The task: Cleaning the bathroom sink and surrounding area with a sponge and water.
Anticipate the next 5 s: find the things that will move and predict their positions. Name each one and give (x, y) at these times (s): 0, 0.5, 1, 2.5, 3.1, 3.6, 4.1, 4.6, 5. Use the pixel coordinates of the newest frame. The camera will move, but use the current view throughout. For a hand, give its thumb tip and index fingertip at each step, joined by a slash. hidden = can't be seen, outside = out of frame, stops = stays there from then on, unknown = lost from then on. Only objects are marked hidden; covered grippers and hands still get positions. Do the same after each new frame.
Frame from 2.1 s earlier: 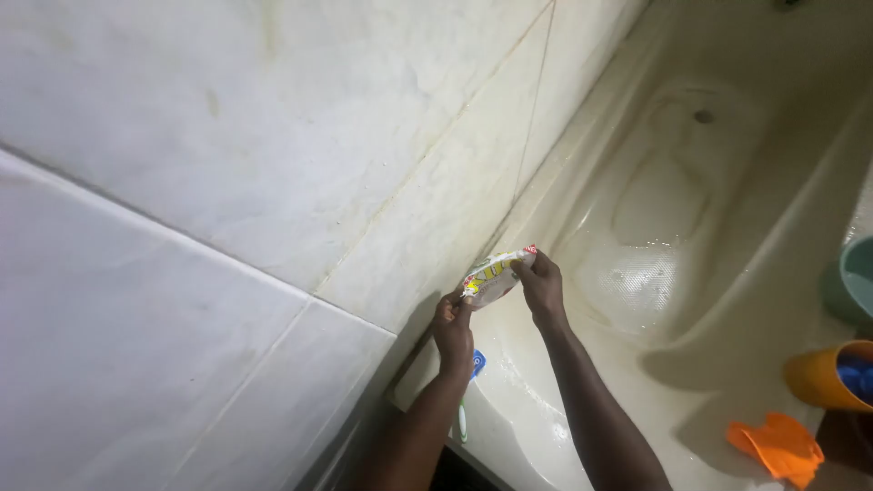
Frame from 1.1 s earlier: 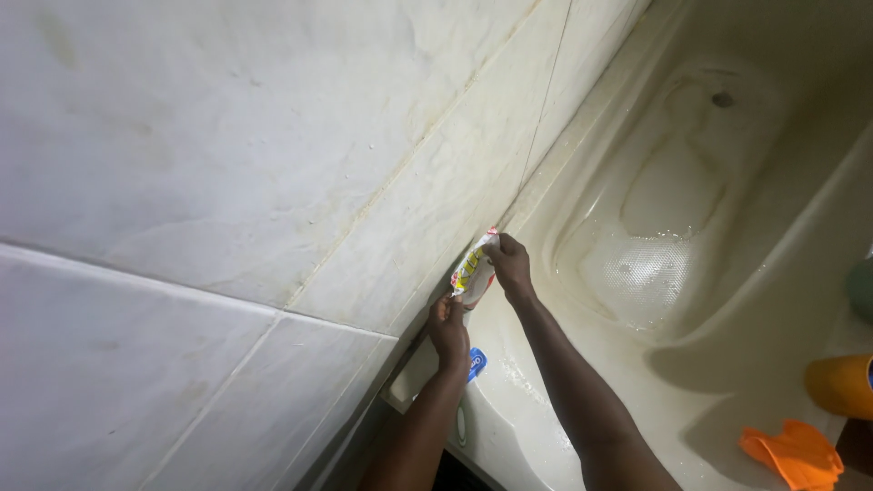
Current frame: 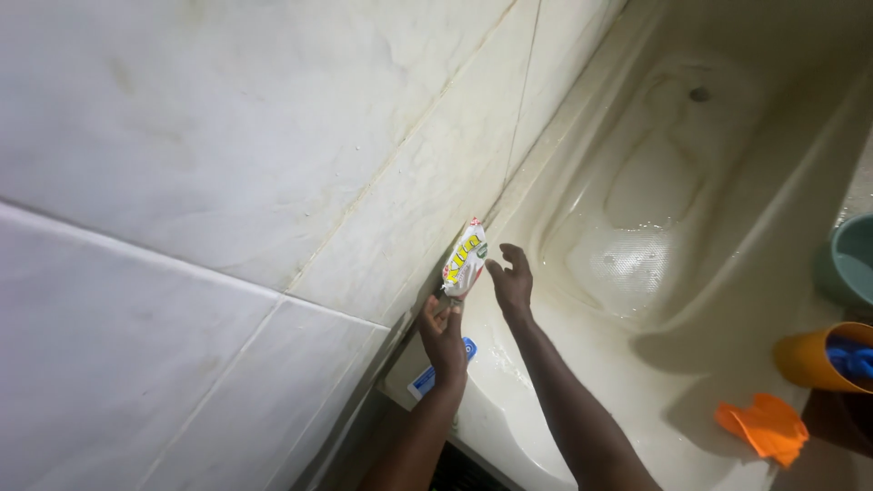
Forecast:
left hand: (455, 309)/(433, 298) (524, 333)/(501, 312) (592, 381)/(561, 342) outside outside outside outside unknown
right hand: (487, 262)/(502, 245) (533, 313)/(534, 298) (606, 383)/(602, 353) outside outside outside unknown

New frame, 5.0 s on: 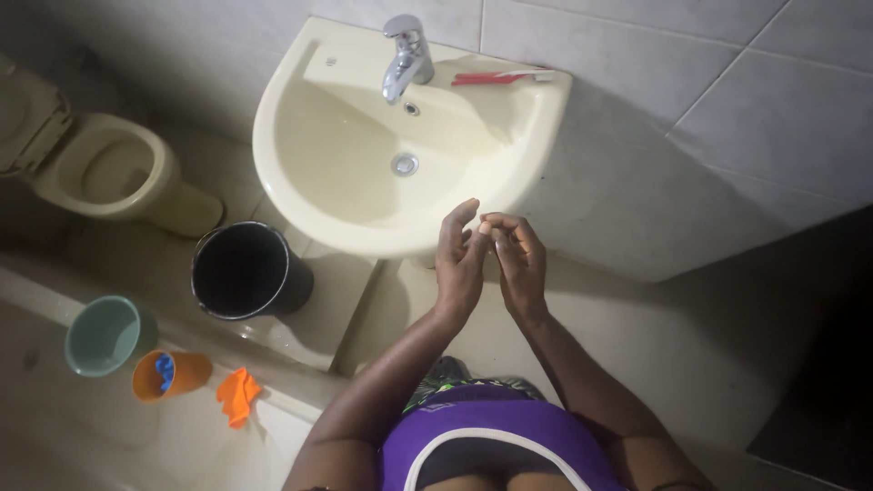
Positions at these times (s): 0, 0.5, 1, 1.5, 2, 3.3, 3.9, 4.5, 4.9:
pair of red and white toothbrushes: (499, 78) (499, 78) (499, 78) (499, 78) (539, 94) (536, 108) (525, 87) (454, 153) (353, 273)
left hand: (486, 229)/(473, 203) (518, 165)/(512, 141) (554, 110)/(542, 97) (539, 98)/(529, 80) (535, 100)/(527, 78) (536, 106)/(536, 87) (527, 100)/(514, 92) (455, 184)/(452, 178) (352, 324)/(353, 310)
right hand: (497, 233)/(490, 221) (535, 157)/(532, 143) (567, 101)/(565, 92) (547, 100)/(550, 86) (543, 102)/(544, 83) (544, 104)/(539, 87) (550, 85)/(554, 71) (454, 169)/(452, 171) (352, 314)/(352, 312)

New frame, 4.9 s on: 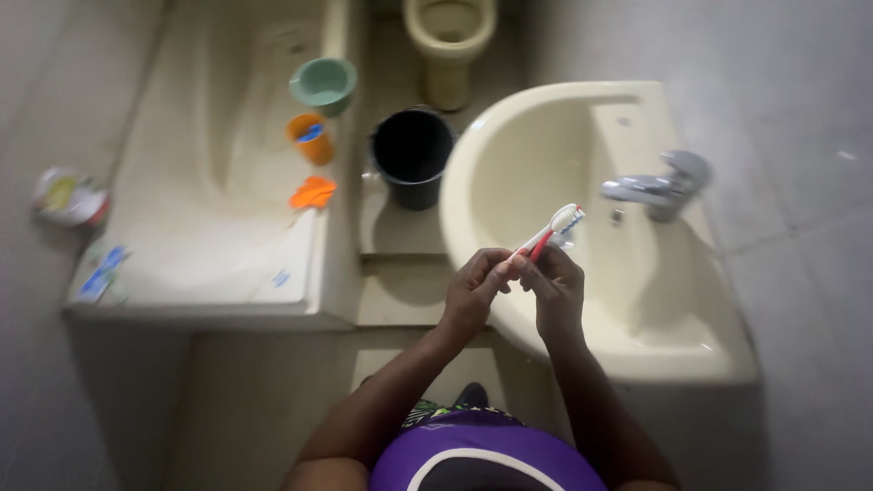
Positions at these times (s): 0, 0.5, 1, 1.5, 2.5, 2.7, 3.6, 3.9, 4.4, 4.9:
pair of red and white toothbrushes: (542, 240) (336, 245) (204, 258) (87, 280) outside outside (58, 278) (84, 296) (97, 300) (107, 305)
left hand: (506, 263)/(515, 258) (303, 279)/(314, 266) (169, 300)/(179, 296) (72, 325)/(78, 321) outside outside (15, 295)/(20, 294) (47, 307)/(51, 307) (66, 307)/(69, 308) (67, 311)/(73, 310)
right hand: (520, 259)/(519, 258) (307, 270)/(309, 266) (162, 282)/(169, 282) (40, 312)/(47, 307) outside outside (16, 290)/(20, 285) (36, 295)/(39, 286) (39, 302)/(53, 293) (54, 307)/(68, 299)

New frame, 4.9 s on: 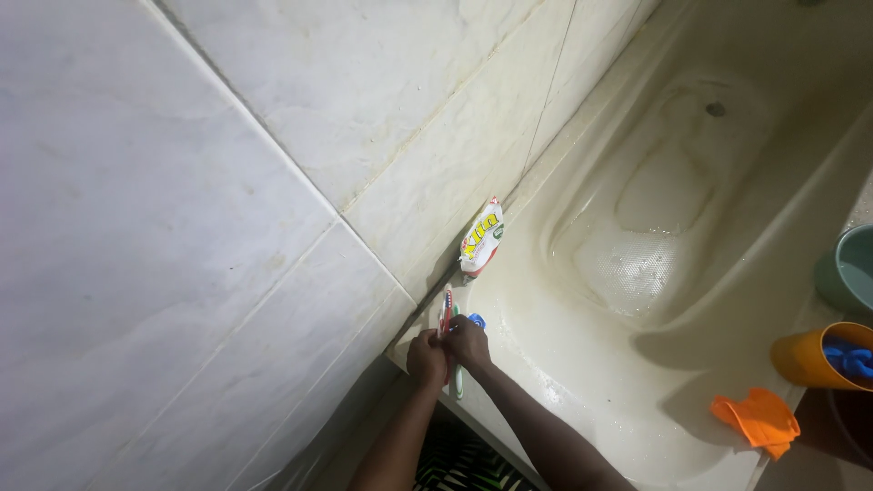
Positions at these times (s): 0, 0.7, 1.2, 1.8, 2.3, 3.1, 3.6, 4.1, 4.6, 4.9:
pair of red and white toothbrushes: (446, 322) (447, 328) (435, 345) stops
left hand: (438, 336)/(438, 333) (436, 339)/(435, 332) (451, 339)/(448, 330) (525, 377)/(523, 364) (575, 486)/(577, 464) outside outside outside outside outside
right hand: (440, 335)/(449, 327) (445, 335)/(454, 324) (459, 332)/(456, 332) (531, 380)/(528, 387) outside/(575, 481) outside outside outside outside outside

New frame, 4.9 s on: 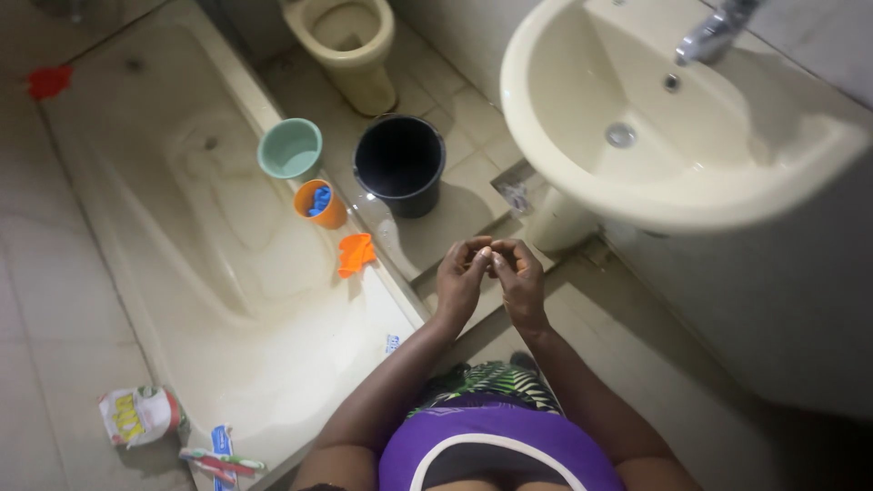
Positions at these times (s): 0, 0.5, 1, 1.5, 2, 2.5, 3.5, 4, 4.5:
orange cup with blue sponge: (319, 203) (319, 203) (319, 203) (319, 203) (319, 203) (319, 203) (319, 203) (386, 157) (392, 159)
left hand: (488, 251)/(487, 242) (506, 222)/(503, 215) (513, 208)/(509, 201) (505, 183)/(502, 177) (455, 142)/(452, 136) (411, 110)/(409, 107) (380, 112)/(370, 118) (385, 125)/(363, 132) (380, 124)/(364, 153)
right hand: (495, 255)/(491, 247) (516, 227)/(509, 219) (525, 209)/(517, 203) (516, 184)/(508, 180) (463, 141)/(456, 139) (416, 105)/(412, 107) (384, 112)/(382, 106) (387, 124)/(385, 118) (387, 127)/(385, 111)

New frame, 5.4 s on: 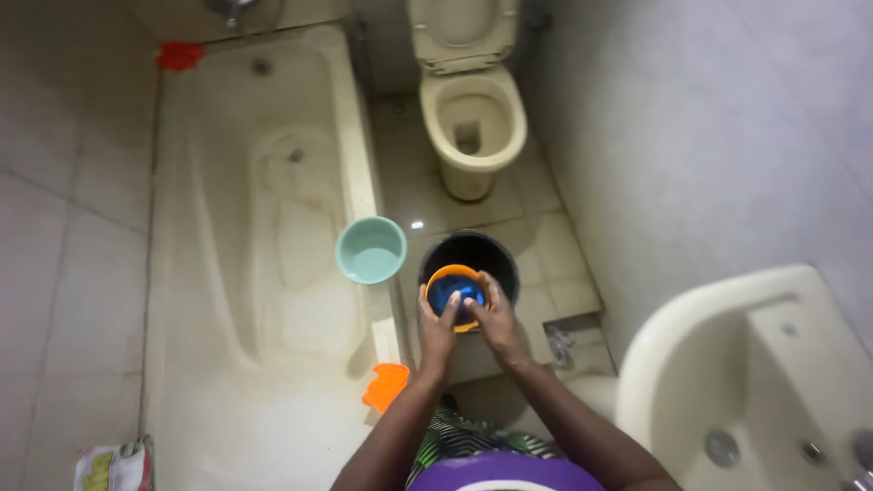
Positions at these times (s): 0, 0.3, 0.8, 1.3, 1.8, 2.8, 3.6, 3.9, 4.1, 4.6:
orange cup with blue sponge: (457, 297) (507, 344) (661, 434) outside outside outside outside outside outside outside
left hand: (455, 295)/(424, 285) (506, 348)/(473, 318) (669, 452)/(616, 383) outside outside outside outside outside outside outside
right hand: (469, 300)/(482, 273) (521, 358)/(538, 319) (663, 457)/(701, 415) outside outside outside outside outside outside outside

